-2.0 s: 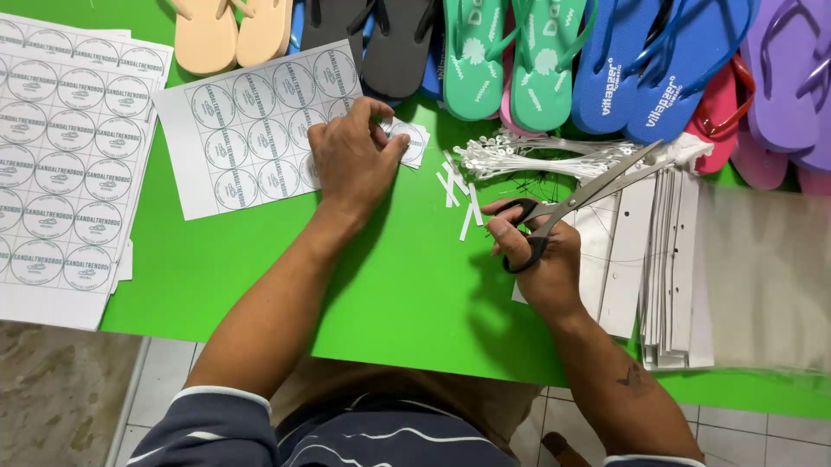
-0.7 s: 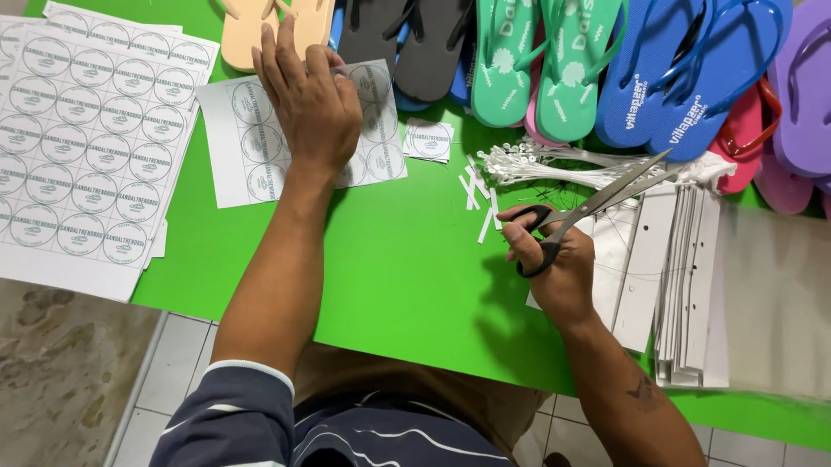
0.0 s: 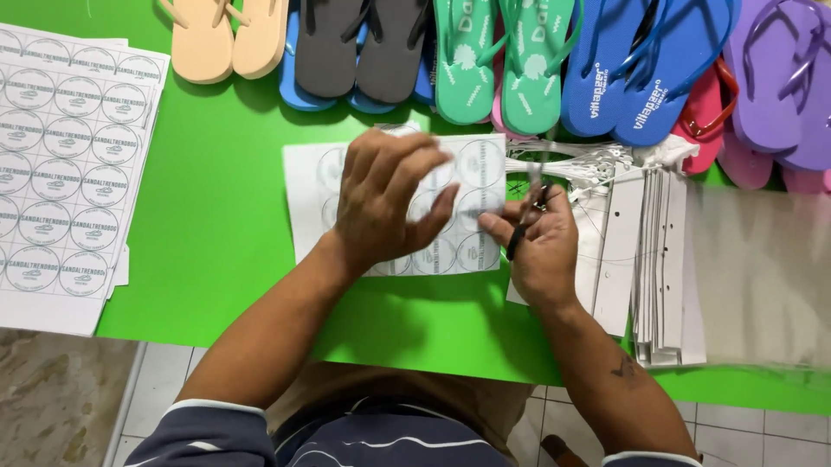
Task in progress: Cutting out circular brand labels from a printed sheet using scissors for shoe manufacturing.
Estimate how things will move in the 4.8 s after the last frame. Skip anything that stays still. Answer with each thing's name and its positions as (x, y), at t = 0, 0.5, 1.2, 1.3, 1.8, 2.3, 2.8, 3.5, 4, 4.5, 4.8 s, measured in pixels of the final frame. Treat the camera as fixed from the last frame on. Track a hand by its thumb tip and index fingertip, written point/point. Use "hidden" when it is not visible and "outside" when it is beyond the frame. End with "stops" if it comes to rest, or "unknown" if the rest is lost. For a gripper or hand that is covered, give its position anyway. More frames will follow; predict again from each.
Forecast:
black-handled scissors: (534, 197) (631, 179) (630, 172) (630, 171) (623, 166) (617, 166) (489, 219) (474, 231) stops
printed sheet of round labels: (396, 205) (482, 180) (454, 144) (464, 153) (473, 144) (468, 127) (327, 78) (374, 115) (380, 110) stops
left hand: (457, 188)/(449, 156) (517, 306)/(508, 265) (478, 206)/(474, 186) (464, 193)/(453, 152) (455, 210)/(441, 188) (461, 197)/(469, 200) (414, 136)/(373, 102) (452, 168)/(432, 150) (446, 171)/(432, 154) stops
right hand: (482, 217)/(526, 202) (555, 195)/(582, 185) (571, 181)/(600, 181) (566, 175)/(606, 179) (563, 174)/(610, 173) (560, 173)/(590, 165) (477, 260)/(459, 268) (458, 268)/(456, 279) (456, 266)/(460, 283) stops

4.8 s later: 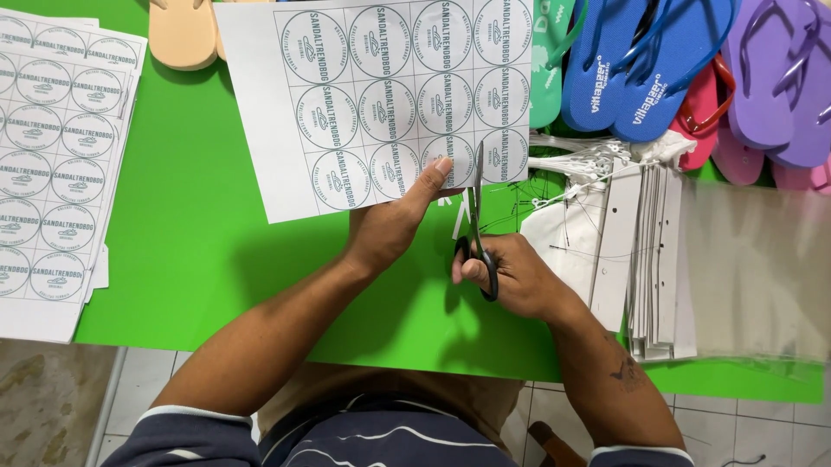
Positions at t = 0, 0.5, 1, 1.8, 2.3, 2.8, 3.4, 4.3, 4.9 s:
printed sheet of round labels: (379, 101) (378, 100) (376, 100) (372, 104) (371, 106) (372, 112) (370, 111) (390, 115) (392, 115)
left hand: (443, 164)/(433, 143) (445, 164)/(428, 141) (441, 164)/(429, 145) (443, 158)/(431, 137) (441, 162)/(429, 140) (454, 169)/(434, 142) (465, 177)/(445, 150) (462, 182)/(435, 145) (461, 184)/(437, 150)

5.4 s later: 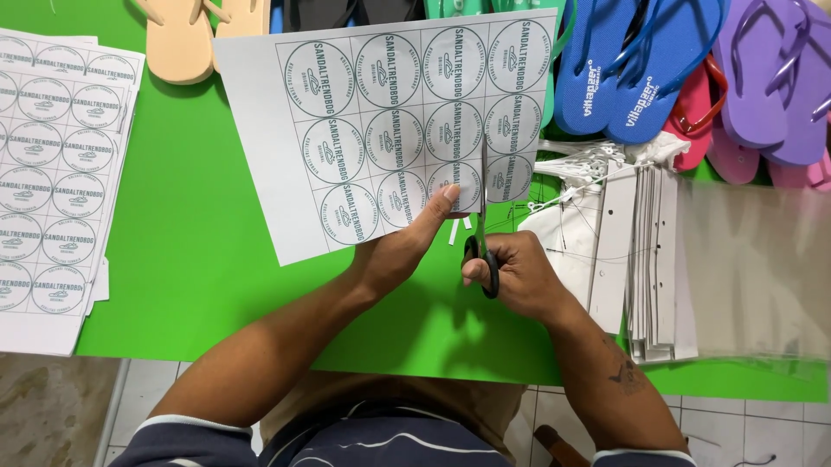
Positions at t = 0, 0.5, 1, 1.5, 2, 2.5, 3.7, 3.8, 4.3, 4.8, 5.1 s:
black-handled scissors: (482, 222) (480, 220) (487, 219) (486, 218) (486, 216) (492, 215) (496, 215) (496, 214) (497, 213) stops
printed sheet of round labels: (390, 131) (389, 132) (401, 140) (401, 139) (398, 140) (406, 145) (413, 150) (412, 151) (411, 150) (420, 155) (420, 155)
left hand: (455, 188)/(436, 159) (473, 191)/(448, 159) (470, 192)/(444, 157) (462, 194)/(437, 159) (462, 196)/(439, 164) (470, 200)/(446, 162) (481, 199)/(457, 160) (482, 201)/(456, 160) (482, 204)/(458, 168) (482, 212)/(461, 172) (482, 212)/(464, 173)
right hand: (457, 262)/(469, 284) (455, 258)/(467, 284) (460, 257)/(470, 281) (461, 255)/(467, 280) (459, 254)/(468, 281) (466, 252)/(469, 278) (469, 251)/(475, 277) (469, 251)/(473, 277) (467, 251)/(474, 277) (474, 252)/(476, 275) (473, 247)/(478, 275)

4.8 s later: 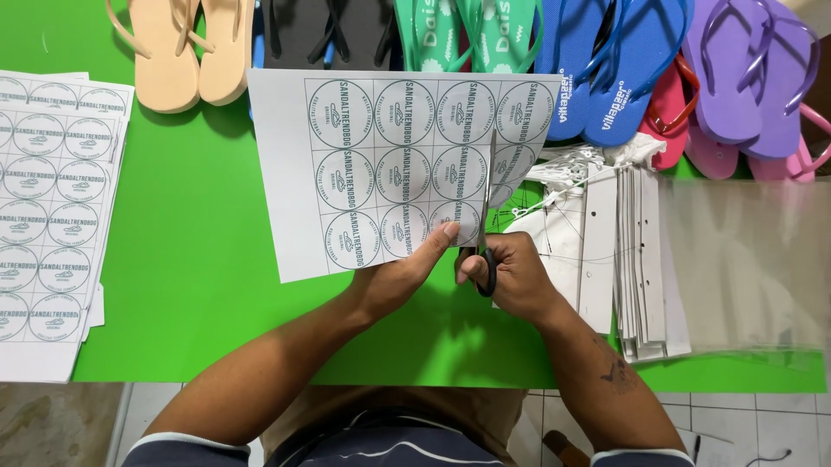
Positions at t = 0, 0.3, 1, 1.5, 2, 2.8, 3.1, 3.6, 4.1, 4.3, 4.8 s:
black-handled scissors: (483, 221) (483, 220) (490, 216) (489, 215) (494, 212) (500, 210) (499, 209) (504, 207) stops
printed sheet of round labels: (397, 169) (398, 169) (406, 173) (405, 173) (409, 176) (410, 179) stops
left hand: (459, 221)/(439, 183) (460, 220)/(442, 184) (467, 222)/(448, 190) (470, 222)/(448, 192) (471, 227)/(448, 191) (473, 233)/(452, 197) (470, 235)/(447, 202) (480, 232)/(456, 196) (478, 230)/(454, 194) (481, 235)/(458, 196) (485, 233)/(459, 194)
right hand: (457, 260)/(461, 283) (455, 255)/(463, 282) (460, 254)/(465, 279) (458, 252)/(466, 279) (464, 249)/(471, 277) (467, 249)/(476, 275) (466, 248)/(472, 276) (468, 248)/(474, 275) (468, 245)/(473, 275) (469, 244)/(482, 276) (468, 239)/(487, 276)

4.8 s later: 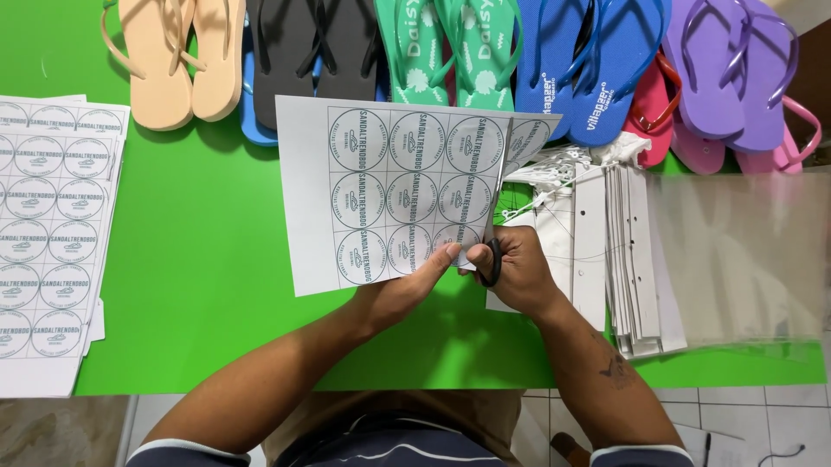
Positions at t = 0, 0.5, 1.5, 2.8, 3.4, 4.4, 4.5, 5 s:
black-handled scissors: (493, 208) (497, 207) (560, 183) (567, 190) (560, 197) (580, 202) (583, 201) (465, 224)
printed sheet of round labels: (395, 189) (396, 191) (224, 112) stops
paper strip of three labels: hidden hidden (456, 187) (445, 155) (412, 177) (419, 197) (420, 197) (347, 155)
left hand: (470, 235)/(445, 198) (467, 240)/(445, 202) (345, 153)/(373, 164) (432, 217)/(438, 180) (421, 189)/(408, 202) (434, 206)/(431, 201) (434, 207)/(433, 204) (363, 161)/(372, 158)
right hand: (456, 242)/(476, 278) (464, 237)/(486, 275) (546, 189)/(498, 210) (485, 206)/(515, 186) (475, 214)/(506, 189) (497, 208)/(522, 187) (495, 204)/(522, 181) (457, 262)/(426, 271)

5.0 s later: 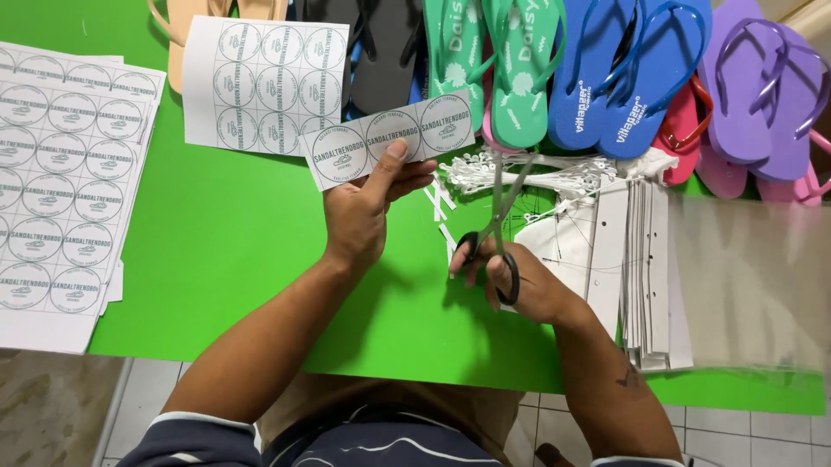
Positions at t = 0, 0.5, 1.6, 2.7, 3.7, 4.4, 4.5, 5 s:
black-handled scissors: (496, 221) (465, 241) (463, 242) (463, 238) (461, 233) stops
paper strip of three labels: (388, 140) (412, 157) (432, 179) (432, 178) (426, 176) stops
left hand: (404, 147)/(411, 146) (421, 169)/(420, 157) (444, 185)/(442, 170) (443, 187)/(439, 170) (441, 184)/(438, 170) (441, 180)/(439, 171) (439, 179)/(435, 170) (444, 176)/(442, 171)
right hand: (488, 257)/(450, 265) (459, 286)/(449, 298) (448, 274)/(459, 293) (445, 272)/(456, 295) stops

